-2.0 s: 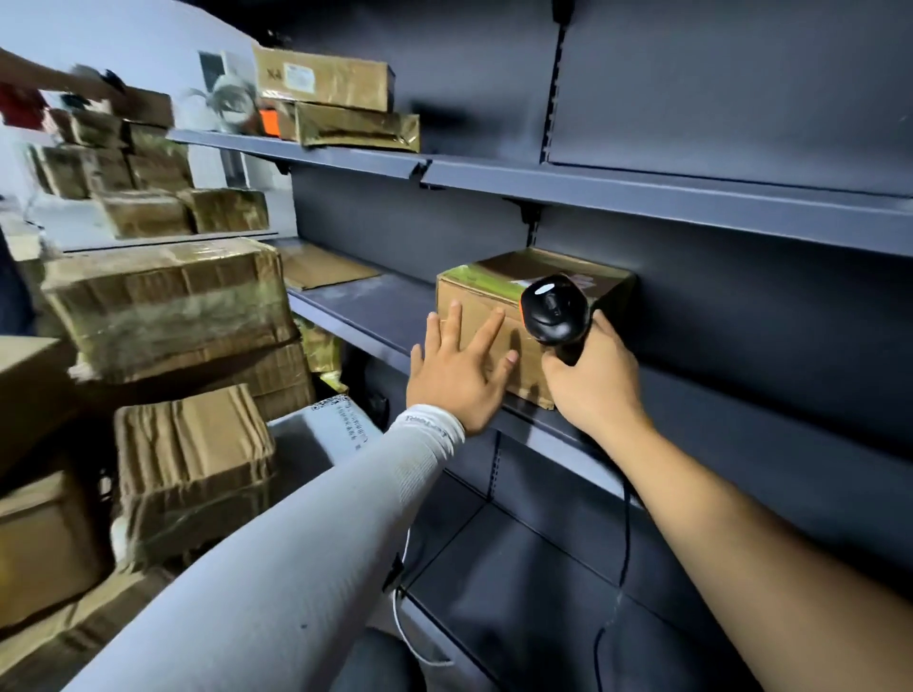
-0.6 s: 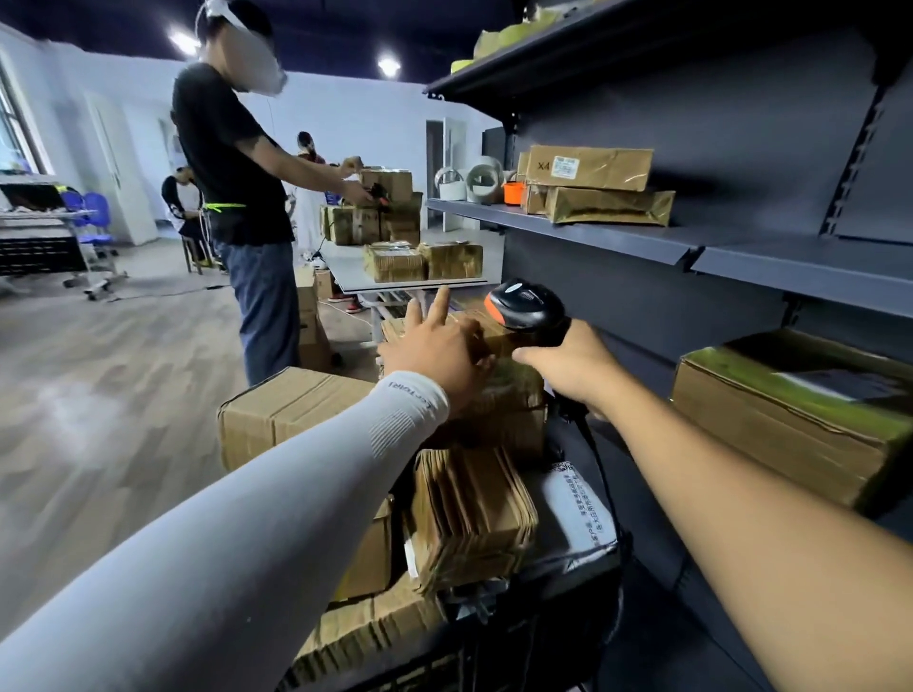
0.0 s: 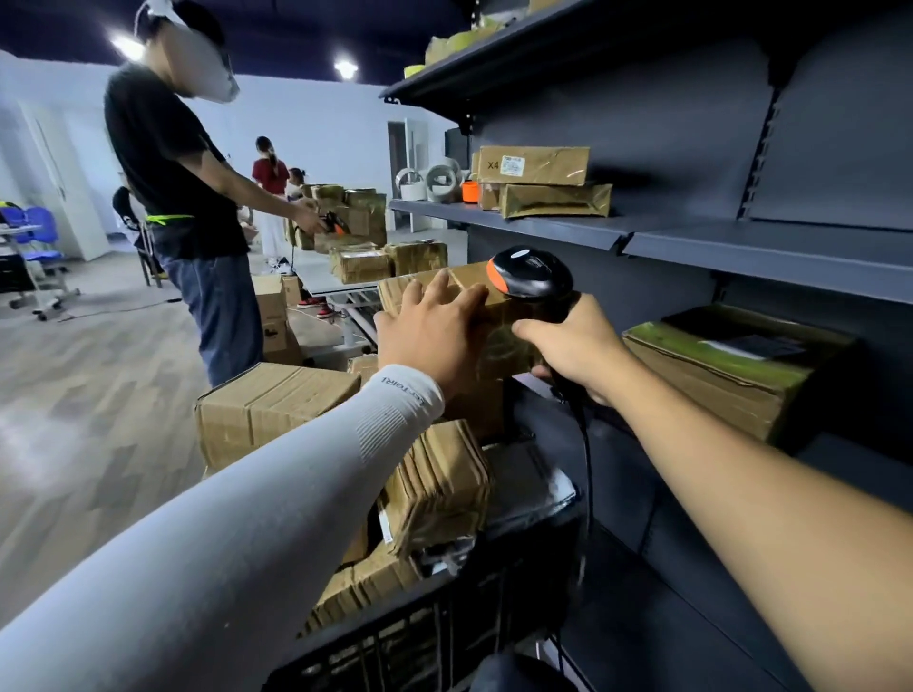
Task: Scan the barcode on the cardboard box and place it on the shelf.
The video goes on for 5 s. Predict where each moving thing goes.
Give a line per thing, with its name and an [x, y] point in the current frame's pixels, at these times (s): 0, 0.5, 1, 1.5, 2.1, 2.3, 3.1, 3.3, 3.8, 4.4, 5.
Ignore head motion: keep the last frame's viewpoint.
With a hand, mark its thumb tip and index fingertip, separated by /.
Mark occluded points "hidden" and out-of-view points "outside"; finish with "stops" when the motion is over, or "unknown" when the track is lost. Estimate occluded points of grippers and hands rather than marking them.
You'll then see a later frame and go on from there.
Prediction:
black and orange barcode scanner: [532, 285] [768, 381] outside outside outside outside outside outside outside outside outside
medium tape-wrapped cardboard box: [471, 321] [659, 390] [812, 500] [889, 570] outside outside outside outside outside outside outside
left hand: [484, 325]/[480, 282] [670, 407]/[678, 354] [826, 527]/[817, 460] [890, 621]/[854, 543] outside/[730, 662] outside [636, 660]/[664, 690] [646, 665]/outside outside outside outside
right hand: [517, 325]/[523, 316] [730, 433]/[736, 420] outside outside outside outside outside outside outside outside outside

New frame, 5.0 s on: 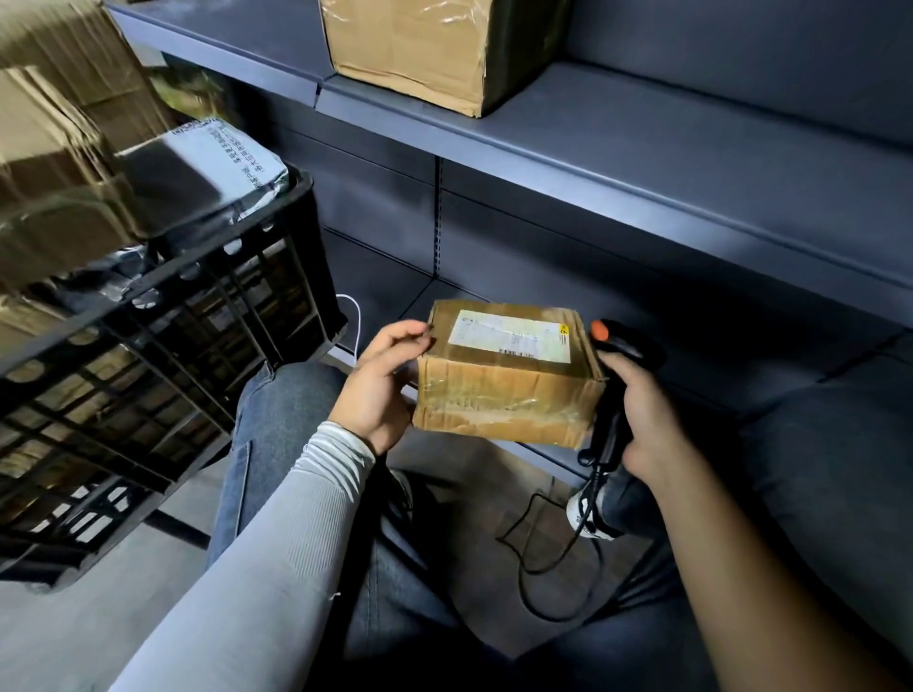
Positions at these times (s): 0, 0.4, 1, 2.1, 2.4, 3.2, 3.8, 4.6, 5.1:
black and orange barcode scanner: [625, 350] [626, 334] [623, 341] [575, 358] [573, 357] [571, 315] [605, 178] [781, 80] [751, 27]
medium tape-wrapped cardboard box: [508, 372] [508, 358] [508, 364] [458, 332] [464, 338] [464, 320] [437, 183] [641, 97] [639, 65]
left hand: [429, 347]/[429, 330] [437, 355]/[449, 316] [440, 361]/[442, 329] [419, 344]/[395, 290] [422, 348]/[405, 295] [396, 319]/[396, 293] [335, 183]/[310, 138] [610, 166]/[554, 29] [621, 153]/outside
right hand: [591, 356]/[572, 374] [574, 363]/[572, 360] [579, 372]/[591, 376] [552, 397]/[544, 389] [548, 391]/[544, 381] [540, 346]/[550, 346] [543, 240]/[553, 229] [701, 128]/[716, 135] [689, 67]/[704, 71]

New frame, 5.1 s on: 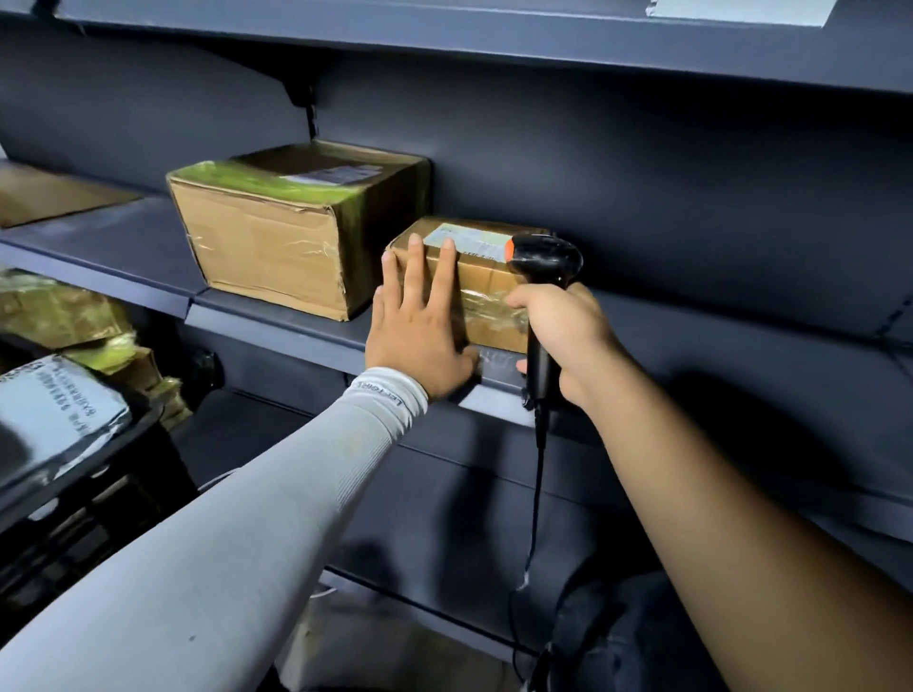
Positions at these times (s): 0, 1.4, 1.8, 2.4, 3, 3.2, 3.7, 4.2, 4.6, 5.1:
black and orange barcode scanner: [545, 264] [524, 225] [463, 269] [160, 290] outside outside outside hidden outside [156, 220]
medium tape-wrapped cardboard box: [474, 281] [467, 250] stops
left hand: [475, 349]/[440, 240] [475, 297]/[449, 217] [431, 329]/[407, 261] [78, 351]/[20, 258] outside outside unknown
right hand: [504, 295]/[521, 290] [494, 259]/[510, 253] [443, 306]/[451, 276] [134, 332]/[145, 314] outside outside unknown

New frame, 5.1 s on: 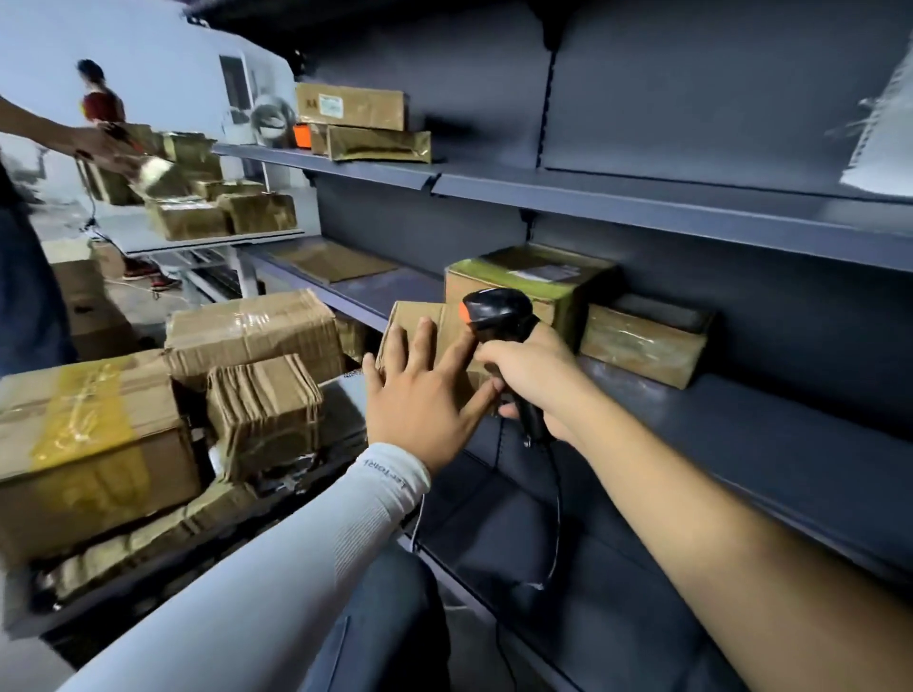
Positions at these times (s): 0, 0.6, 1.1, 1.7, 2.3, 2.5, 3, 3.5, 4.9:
black and orange barcode scanner: [499, 315] [537, 502] [586, 561] [627, 575] [630, 579] [641, 583] [642, 572] [594, 592] [579, 546]
small cardboard box with white and blue label: [432, 350] [478, 514] [518, 554] [536, 587] [556, 611] [564, 612] [555, 581] [519, 535] [514, 523]
left hand: [496, 379]/[468, 328] [533, 560]/[509, 504] [562, 618]/[547, 558] [562, 607]/[548, 571] [536, 565]/[533, 558] [544, 577]/[538, 553] [533, 575]/[539, 562] [507, 536]/[506, 519] [489, 501]/[496, 517]
right hand: [479, 352]/[482, 335] [519, 532]/[523, 518] [563, 589]/[566, 585] [598, 586]/[598, 581] [597, 585]/[600, 590] [607, 584]/[613, 587] [613, 584]/[615, 584] [572, 616]/[572, 615] [552, 573]/[561, 564]

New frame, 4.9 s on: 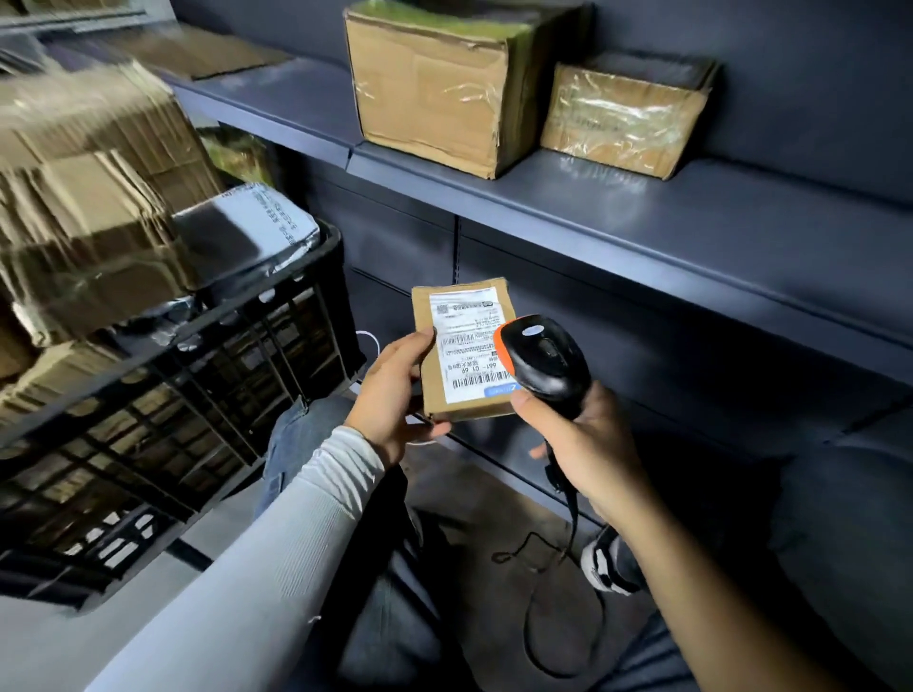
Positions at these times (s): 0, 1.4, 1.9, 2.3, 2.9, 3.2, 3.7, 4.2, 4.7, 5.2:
black and orange barcode scanner: [542, 362] [621, 115] [612, 111] [595, 155] [407, 114] [224, 122] [142, 145] [314, 108] [510, 257] [552, 367]
small cardboard box with white and blue label: [466, 350] [548, 138] [541, 134] [555, 146] stops
small crumpled cardboard box: [88, 243] [88, 243] [88, 243] [88, 243] [88, 243] [88, 243] [125, 230] [248, 182] [420, 284] [471, 381]
left hand: [433, 328]/[447, 347] [577, 168]/[536, 110] [566, 172]/[535, 101] [531, 198]/[513, 145] [355, 155]/[324, 89] [194, 193]/[152, 116] [172, 262]/[97, 159] [294, 212]/[253, 114] [465, 320]/[452, 265] [507, 414]/[494, 368]
right hand: [512, 394]/[522, 384] [568, 148]/[578, 164] [556, 153]/[576, 157] [551, 199]/[554, 193] [395, 176]/[395, 153] [227, 199]/[234, 198] [127, 222]/[144, 220] [288, 181]/[287, 169] [480, 303]/[477, 287] [518, 399]/[515, 378]

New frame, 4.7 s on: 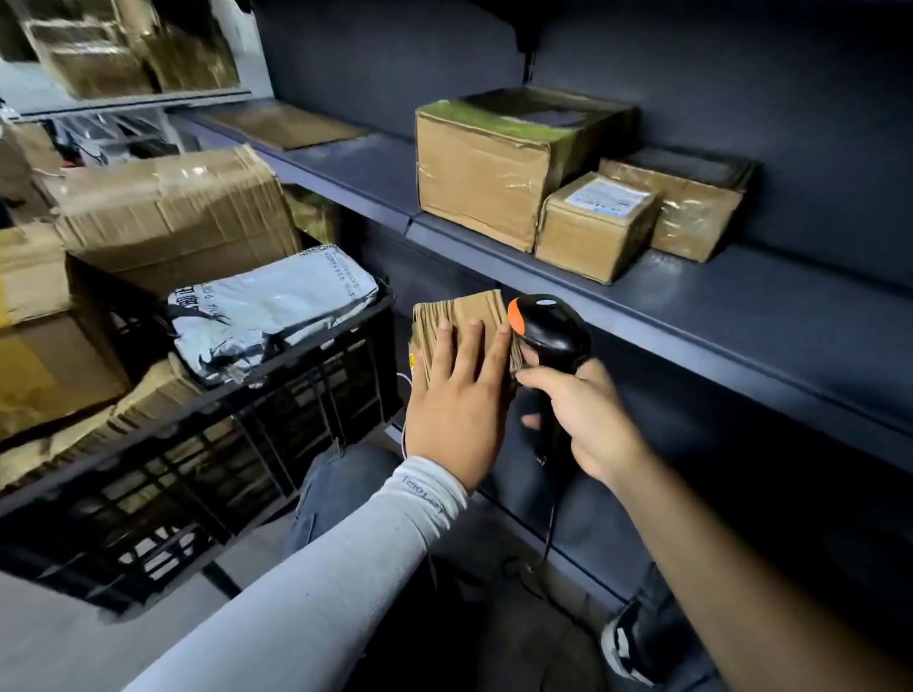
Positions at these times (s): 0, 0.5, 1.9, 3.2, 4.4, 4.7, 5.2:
black and orange barcode scanner: [549, 331] [583, 435] [611, 448] [616, 450] [625, 438] [595, 434] [584, 443]
small crumpled cardboard box: [462, 342] [504, 437] [535, 445] [528, 481] [547, 460] [537, 488] [503, 441]
left hand: [503, 385]/[495, 333] [536, 476]/[526, 429] [551, 490]/[536, 438] [484, 473]/[488, 454] [503, 450]/[511, 448] [518, 482]/[510, 451] [494, 457]/[475, 415]
right hand: [519, 370]/[517, 355] [548, 462]/[546, 442] [566, 469]/[568, 453] [576, 471]/[579, 462] [578, 463]/[590, 453] [570, 482]/[573, 470] [553, 479]/[552, 469]

